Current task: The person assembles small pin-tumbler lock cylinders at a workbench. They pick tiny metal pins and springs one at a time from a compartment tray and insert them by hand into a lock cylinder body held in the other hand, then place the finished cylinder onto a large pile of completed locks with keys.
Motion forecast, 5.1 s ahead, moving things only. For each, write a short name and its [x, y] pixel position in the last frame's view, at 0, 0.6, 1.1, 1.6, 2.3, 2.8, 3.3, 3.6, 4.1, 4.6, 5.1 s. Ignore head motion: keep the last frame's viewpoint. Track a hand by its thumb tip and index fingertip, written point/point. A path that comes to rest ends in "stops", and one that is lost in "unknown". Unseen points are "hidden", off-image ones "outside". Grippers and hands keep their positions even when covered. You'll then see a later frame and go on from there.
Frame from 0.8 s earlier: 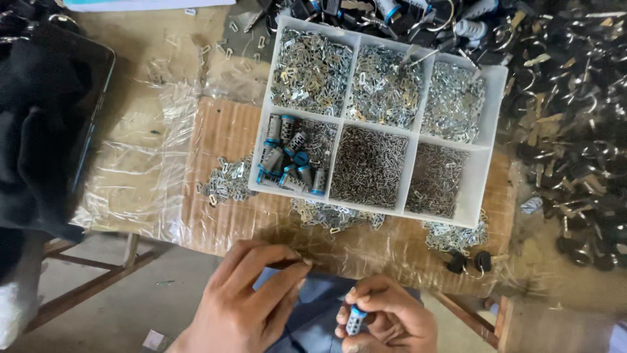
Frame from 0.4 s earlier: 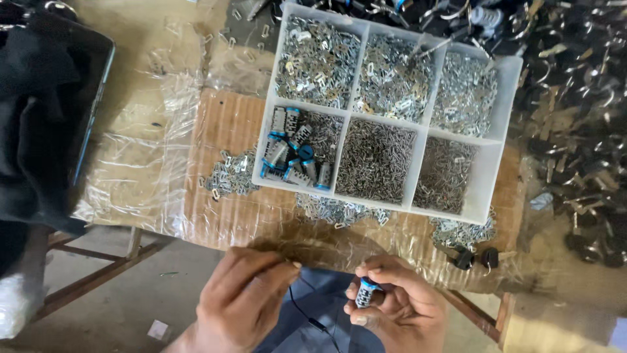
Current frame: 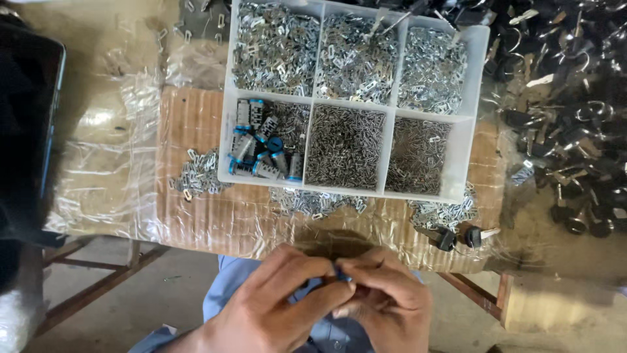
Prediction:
grey lock cylinder with blue cap: [343, 277] [352, 283] [350, 280] [322, 310] [362, 286] [401, 295] [398, 305] [393, 303] [367, 276] [342, 272] [330, 282]
left hand: [318, 301]/[330, 290] [302, 269]/[303, 255] [304, 260]/[302, 260] [320, 304]/[320, 284] [345, 294]/[349, 284] [369, 270]/[385, 238] [378, 253]/[382, 210] [348, 275]/[360, 238] [341, 302]/[351, 285] [314, 301]/[323, 286] [265, 232]/[247, 198]
right hand: [338, 306]/[347, 269] [346, 301]/[357, 264] [345, 299]/[356, 261] [325, 327]/[331, 293] [353, 308]/[367, 271] [390, 317]/[406, 279] [384, 323]/[406, 285] [381, 322]/[400, 283] [355, 299]/[372, 266] [335, 300]/[348, 264] [326, 304]/[329, 266]

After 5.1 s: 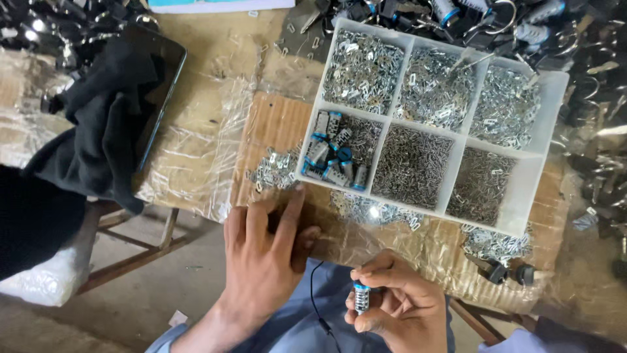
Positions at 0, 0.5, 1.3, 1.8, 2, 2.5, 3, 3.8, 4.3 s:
grey lock cylinder with blue cap: [362, 297] [390, 302] [382, 295] [371, 324] [403, 311] [378, 310] [387, 309] [399, 289] [360, 293]
left hand: [307, 236]/[297, 201] [309, 258]/[291, 205] [335, 304]/[346, 295] [365, 331]/[367, 320] [394, 261]/[387, 244] [381, 164]/[387, 156] [399, 167]/[392, 159] [390, 298]/[390, 288] [298, 252]/[290, 222]
right hand: [354, 318]/[363, 281] [380, 323]/[397, 281] [373, 320]/[392, 280] [376, 351]/[382, 310] [392, 334]/[409, 293] [368, 328]/[386, 294] [376, 321]/[396, 291] [386, 301]/[410, 282] [354, 310]/[367, 276]

